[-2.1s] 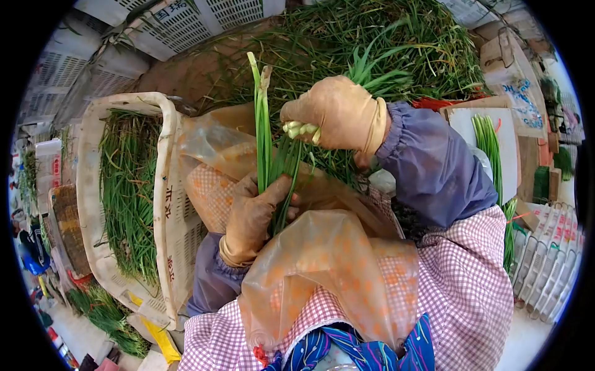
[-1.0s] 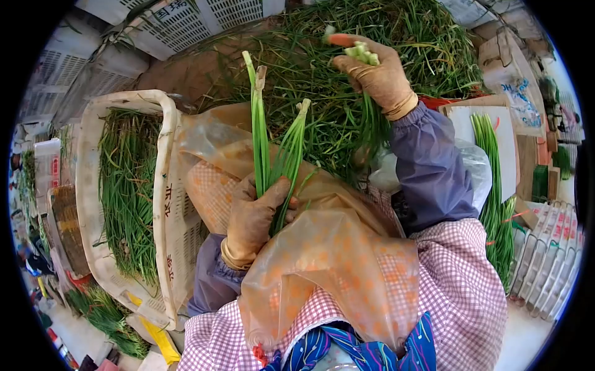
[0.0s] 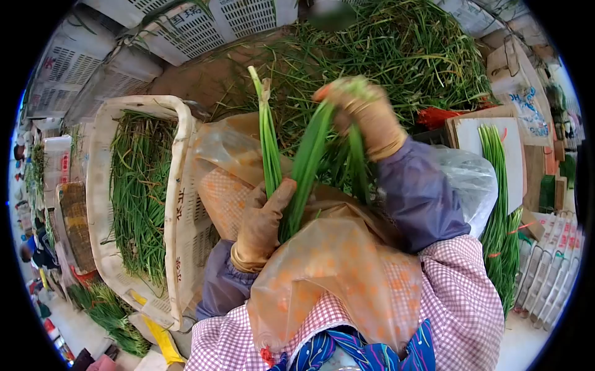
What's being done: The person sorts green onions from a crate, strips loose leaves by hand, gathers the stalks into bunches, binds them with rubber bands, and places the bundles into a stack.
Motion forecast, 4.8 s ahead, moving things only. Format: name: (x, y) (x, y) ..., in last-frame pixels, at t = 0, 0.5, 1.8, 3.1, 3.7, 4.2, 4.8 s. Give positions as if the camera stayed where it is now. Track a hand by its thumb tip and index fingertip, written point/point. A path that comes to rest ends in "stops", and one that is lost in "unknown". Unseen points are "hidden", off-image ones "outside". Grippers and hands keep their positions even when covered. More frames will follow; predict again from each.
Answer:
bunch of cleaned green onions: (353, 144) (349, 143) (360, 123) (405, 106) (467, 130) (406, 153) (377, 157)
few green onion stalks: (271, 153) (290, 138) (275, 148) (359, 107) hidden hidden hidden
left hand: (295, 186)/(299, 179) (299, 187)/(302, 179) (275, 172)/(289, 177) (316, 187)/(323, 184) (342, 39)/(342, 31) (438, 145)/(432, 108) (402, 137)/(406, 128)
right hand: (331, 89)/(322, 93) (302, 92)/(304, 89) (365, 52)/(360, 51) (434, 32)/(430, 32) (498, 65)/(487, 52) (408, 80)/(407, 72) (429, 74)/(399, 28)

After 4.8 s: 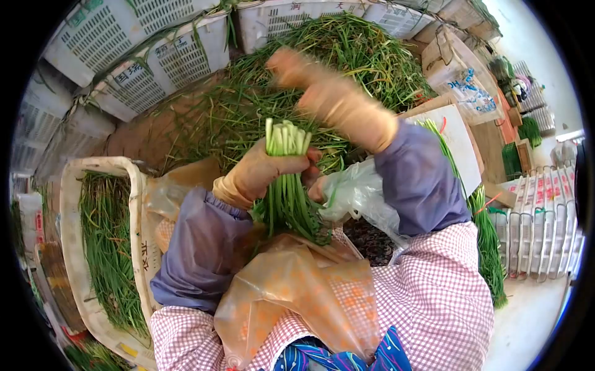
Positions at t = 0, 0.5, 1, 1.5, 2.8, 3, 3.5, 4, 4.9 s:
bunch of cleaned green onions: (288, 185) (277, 185) (274, 184) (255, 171) (247, 179) (253, 181) (249, 164) (259, 198) (506, 160)
left hand: (307, 162)/(313, 152) (289, 153)/(295, 141) (283, 148)/(285, 138) (248, 125)/(247, 119) (240, 144)/(254, 124) (249, 142)/(257, 136) (173, 119)/(171, 107) (215, 114)/(217, 95) (291, 194)/(290, 189)
right hand: (299, 103)/(279, 66) (350, 94)/(343, 103) (273, 140)/(276, 127) (307, 94)/(310, 61) (252, 127)/(251, 69) (223, 87)/(226, 78) (299, 86)/(284, 93) (221, 191)/(213, 190) (494, 155)/(503, 138)

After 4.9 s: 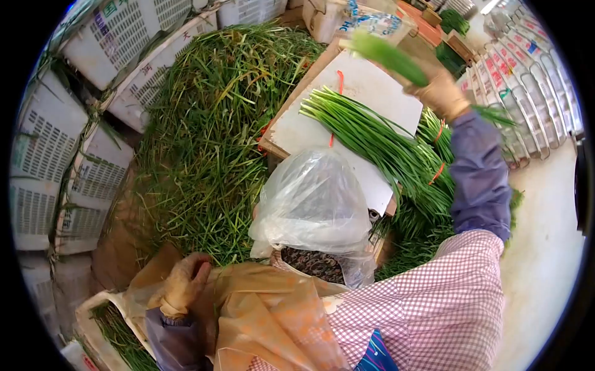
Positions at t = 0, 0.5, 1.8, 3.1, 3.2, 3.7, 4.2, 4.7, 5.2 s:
bunch of cleaned green onions: (423, 79) (382, 124) hidden hidden hidden hidden hidden hidden hidden
large bunch of untrimmed green onions: hidden hidden (123, 338) (116, 369) outside outside (76, 268) (107, 337) (162, 294)
left hand: (206, 266)/(207, 259) (153, 338)/(149, 330) (126, 329)/(112, 328) (127, 366)/(109, 362) outside/(131, 370) outside (136, 355)/(135, 350) unknown
right hand: (402, 83)/(404, 54) (352, 79)/(354, 57) (135, 278)/(136, 266) outside/(102, 370) outside outside (24, 227)/(24, 216) unknown

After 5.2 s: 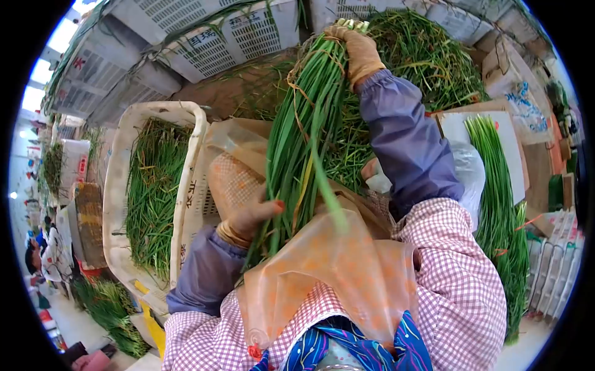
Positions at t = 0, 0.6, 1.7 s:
large bunch of untrimmed green onions: (302, 134) (293, 45) (214, 150)
left hand: (276, 203)/(294, 180) (228, 116)/(236, 110) (179, 228)/(175, 202)
right hand: (332, 28)/(329, 28) (355, 69)/(344, 70) (309, 80)/(272, 80)

